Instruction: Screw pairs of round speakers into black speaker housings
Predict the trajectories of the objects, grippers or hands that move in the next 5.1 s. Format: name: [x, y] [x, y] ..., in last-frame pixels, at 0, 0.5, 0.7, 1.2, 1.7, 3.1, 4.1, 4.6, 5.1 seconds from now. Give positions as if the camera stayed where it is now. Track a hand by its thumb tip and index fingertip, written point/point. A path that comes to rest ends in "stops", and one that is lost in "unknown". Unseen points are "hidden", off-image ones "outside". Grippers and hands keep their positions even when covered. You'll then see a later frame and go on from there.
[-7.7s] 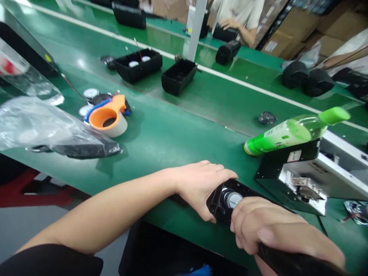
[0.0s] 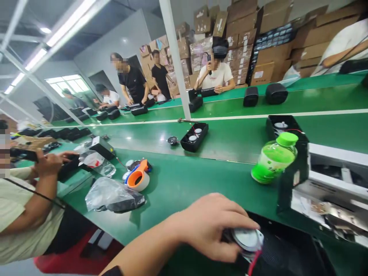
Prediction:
round silver speaker: [247, 238] [244, 234] [243, 233] [241, 230] [239, 228] [240, 224] [237, 227] hidden hidden
round silver speaker: hidden hidden hidden [287, 244] [273, 240] [272, 242] [277, 246] stops
left hand: [244, 253]/[261, 235] [239, 237]/[253, 234] [241, 233]/[249, 230] [240, 234]/[247, 230] [236, 236]/[244, 224] [240, 229]/[243, 224] [234, 232]/[243, 220] [275, 265]/[279, 243] [277, 266]/[279, 245]

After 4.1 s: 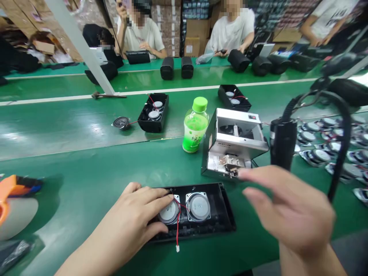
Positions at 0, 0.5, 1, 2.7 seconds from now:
black electric screwdriver: [283, 146] [317, 155] hidden [226, 162]
left hand: [167, 215]/[173, 199] [200, 221]/[202, 201] [201, 220]/[202, 201] [204, 221]/[198, 201]
right hand: [243, 186]/[237, 173] [322, 153]/[289, 140] unknown

